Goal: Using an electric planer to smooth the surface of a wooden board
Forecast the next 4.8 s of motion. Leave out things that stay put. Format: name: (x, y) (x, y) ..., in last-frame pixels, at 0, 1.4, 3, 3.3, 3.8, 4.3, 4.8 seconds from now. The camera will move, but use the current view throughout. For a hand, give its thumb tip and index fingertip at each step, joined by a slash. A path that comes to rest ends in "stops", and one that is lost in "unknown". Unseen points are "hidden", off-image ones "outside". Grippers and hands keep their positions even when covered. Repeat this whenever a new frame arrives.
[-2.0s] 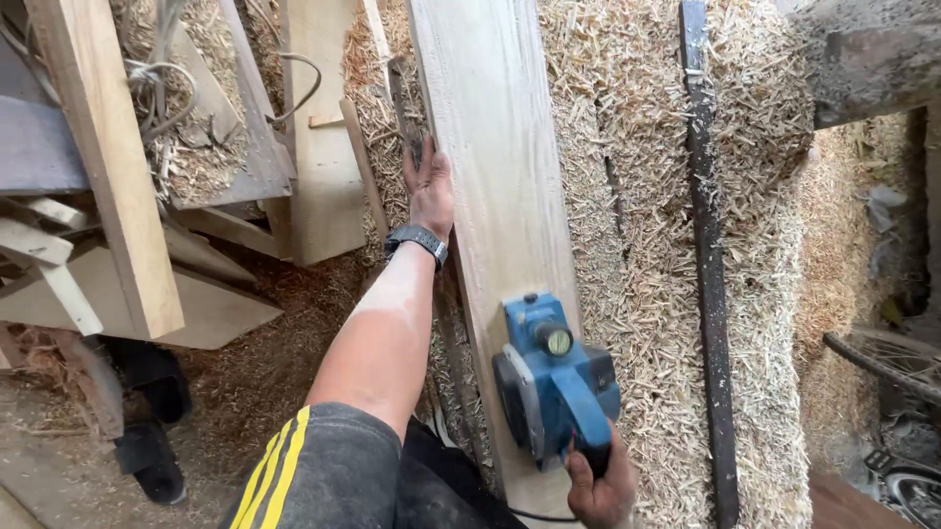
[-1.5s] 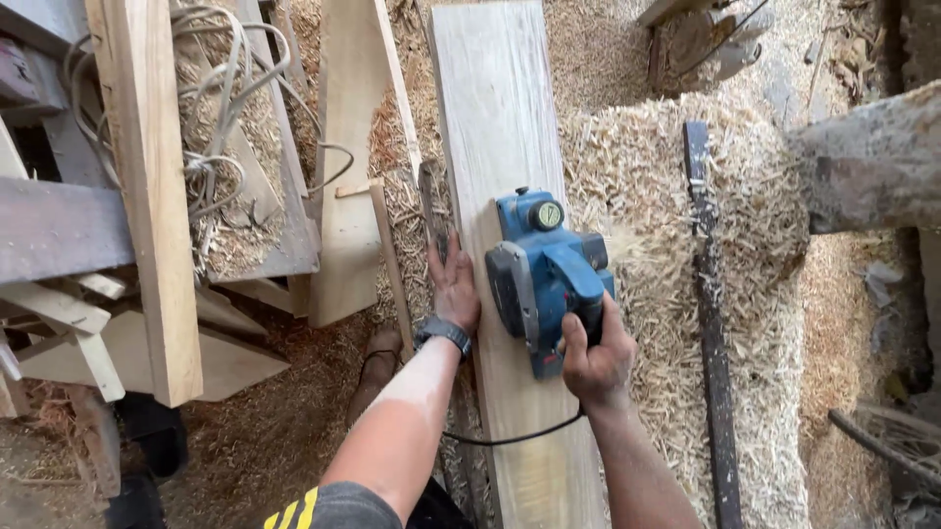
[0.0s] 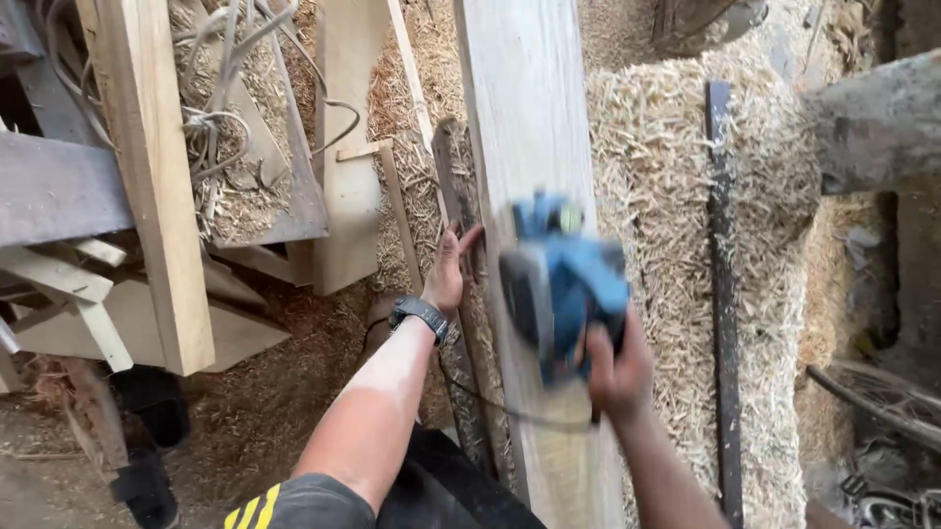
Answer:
blue electric planer: (562, 291) outside outside outside (607, 438) (581, 420) (560, 406)
black power cord: (507, 411) (507, 411) (507, 411) (507, 411) outside (451, 436) (445, 470)
left hand: (446, 236)/(479, 224) (463, 261)/(475, 236) outside outside/(449, 517) outside outside/(325, 526) outside
right hand: (599, 328)/(598, 312) outside outside outside (624, 469)/(640, 461) (601, 440)/(616, 435) (577, 428)/(596, 428)

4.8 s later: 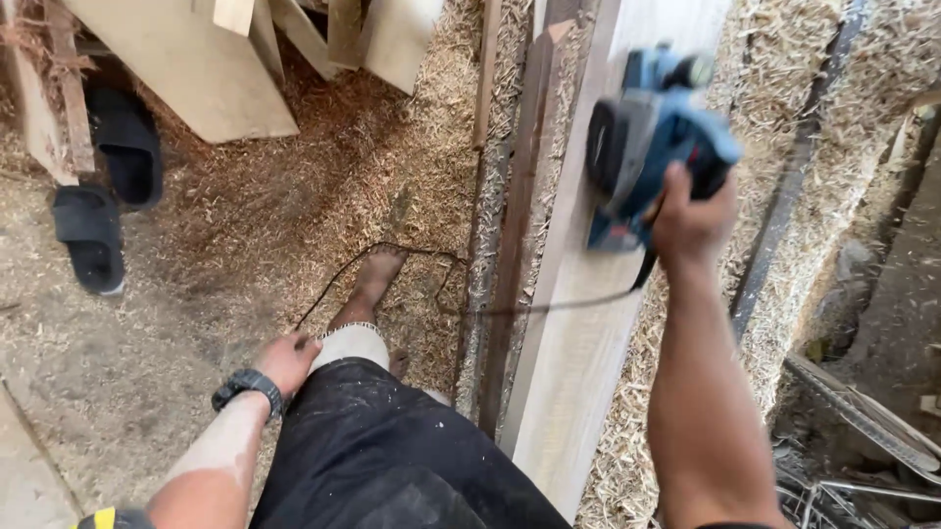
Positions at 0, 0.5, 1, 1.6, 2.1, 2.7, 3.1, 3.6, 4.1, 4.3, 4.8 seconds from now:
blue electric planer: (654, 150) (585, 359) (579, 330) (583, 363) outside outside (563, 453) (641, 304) outside outside outside
black power cord: (448, 279) (411, 260) (434, 274) (435, 293) (492, 443) (504, 448) (490, 403) (496, 378) outside outside outside
left hand: (321, 341)/(306, 341) (315, 332)/(308, 334) (350, 313)/(340, 309) (280, 343)/(271, 350) (399, 356)/(383, 347) (409, 384)/(399, 370) (312, 347)/(299, 344) (319, 337)/(305, 330) (417, 485)/(429, 464) (384, 501)/(390, 476) outside
right hand: (667, 174)/(684, 183) (594, 407)/(614, 397) (583, 375)/(610, 372) (605, 397)/(610, 403) outside outside (558, 491)/(561, 494) (627, 325)/(641, 318) outside outside outside

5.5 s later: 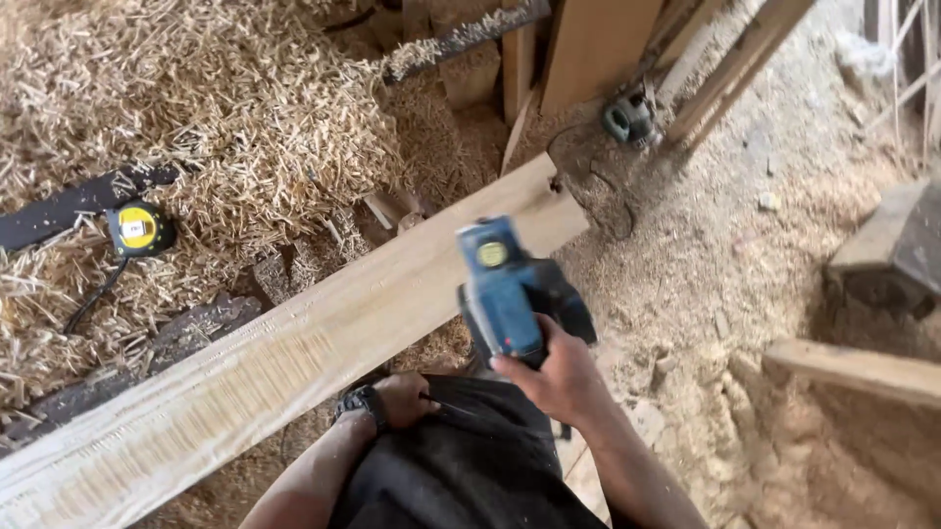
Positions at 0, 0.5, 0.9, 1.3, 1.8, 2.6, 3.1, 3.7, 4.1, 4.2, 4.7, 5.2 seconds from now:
blue electric planer: (515, 297) (518, 261) (643, 201) (632, 200) (625, 184) (580, 209) (520, 263) (427, 324) (370, 364) (351, 382) (260, 458) outside
black power cord: (470, 370) (495, 325) (606, 282) (599, 269) (594, 260) (571, 263) (536, 292) (534, 295) (509, 315) (496, 329) (447, 368) (391, 387)
left hand: (441, 403)/(419, 403) (496, 347)/(488, 352) (567, 354)/(561, 369) (559, 356)/(556, 365) (559, 354)/(561, 362) (546, 351)/(545, 362) (539, 350)/(541, 361) (519, 368)/(521, 378) (500, 398)/(505, 408) (492, 410)/(498, 418) (468, 453)/(476, 460) (453, 462)/(466, 460)
right hand: (500, 354)/(517, 327) (557, 282)/(522, 263) (680, 204)/(659, 195) (665, 193)/(650, 182) (657, 176)/(639, 165) (612, 199)/(593, 190) (537, 257)/(520, 255) (437, 317)/(414, 317) (379, 356)/(351, 357) (359, 371)/(329, 373) (257, 453)/(217, 454) outside

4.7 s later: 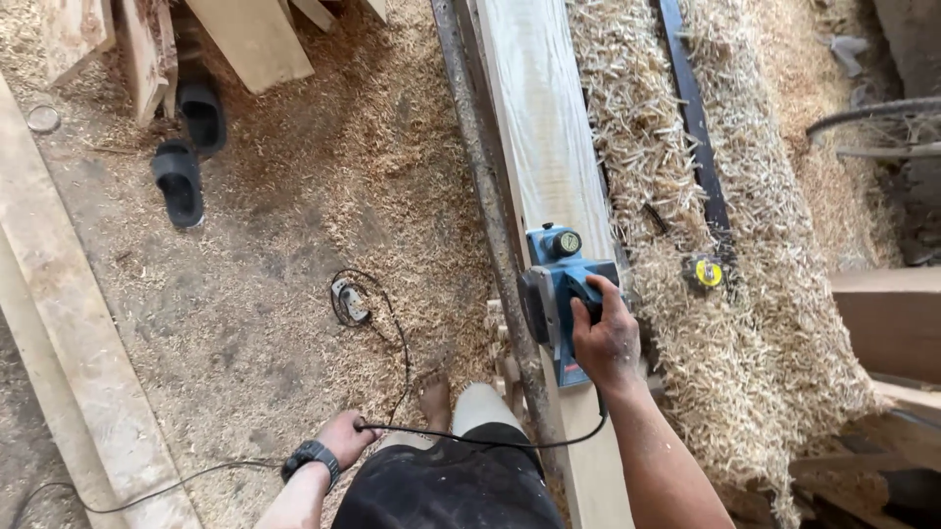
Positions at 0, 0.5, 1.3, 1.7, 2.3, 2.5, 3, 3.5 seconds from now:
blue electric planer: (568, 301) (543, 192) (520, 24) outside outside outside outside outside
black power cord: (478, 441) (467, 373) (453, 253) (441, 217) (431, 166) (433, 140) (409, 42) (411, 22)
left hand: (381, 432)/(366, 436) (370, 407)/(360, 420) (356, 248)/(355, 259) (348, 231)/(348, 243) (334, 185)/(323, 204) (329, 158)/(317, 173) (308, 43)/(306, 61) (311, 34)/(308, 48)
right hand: (576, 303)/(589, 278) (553, 185)/(564, 162) (522, 21)/(533, 1) outside outside outside outside outside

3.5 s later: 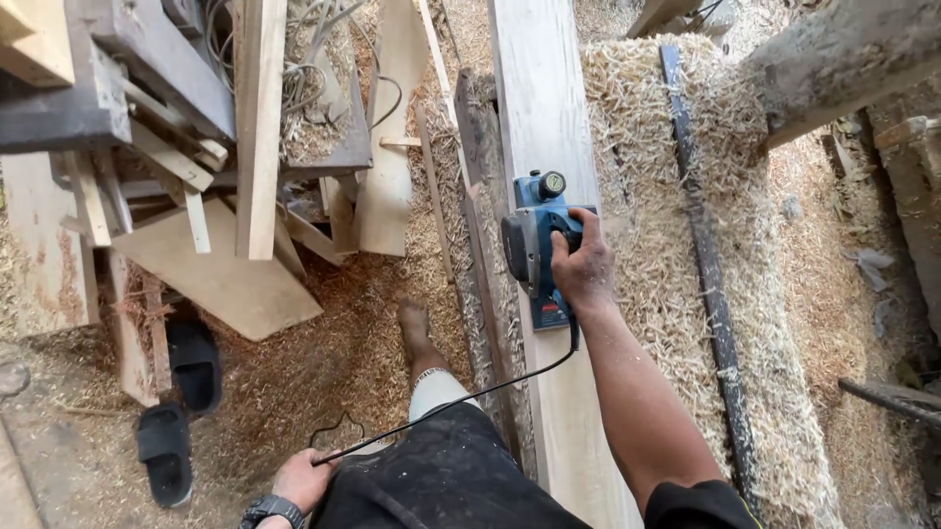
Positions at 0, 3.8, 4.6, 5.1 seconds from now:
blue electric planer: (545, 247) outside outside outside
black power cord: (448, 406) outside outside outside
left hand: (337, 459)/(332, 467) outside outside outside
right hand: (558, 236)/(570, 212) outside outside outside

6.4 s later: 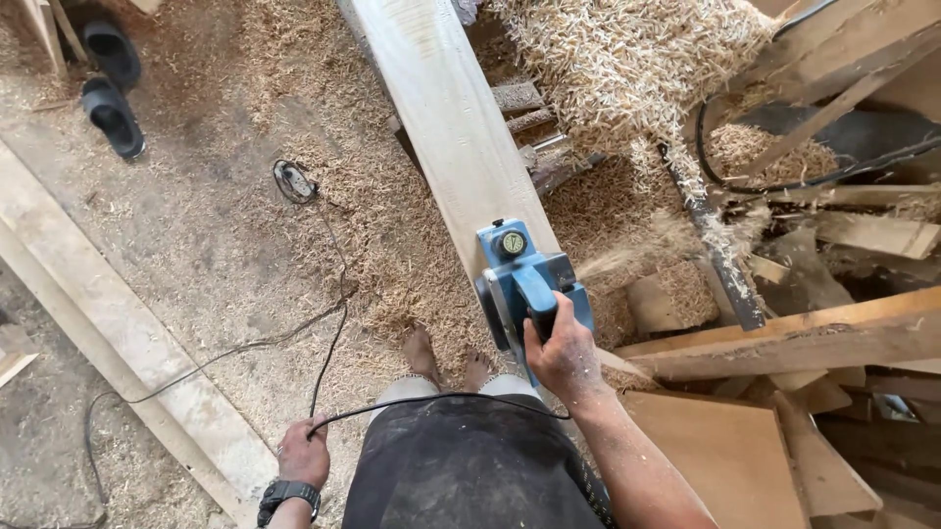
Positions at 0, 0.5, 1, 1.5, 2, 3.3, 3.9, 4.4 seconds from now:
blue electric planer: (529, 297) (506, 241) (469, 168) (435, 98) (403, 18) outside outside outside
black power cord: (434, 397) (431, 373) (402, 308) (381, 281) (368, 240) (301, 75) outside outside
left hand: (321, 414)/(322, 425) (324, 398)/(323, 407) (289, 301)/(290, 321) (260, 287)/(266, 303) (254, 250)/(258, 278) (177, 79)/(188, 114) outside/(129, 10) outside
right hand: (528, 322)/(548, 296) (507, 267)/(529, 240) (473, 192)/(496, 172) (445, 115)/(467, 89) (406, 27)/(432, 9) outside outside outside

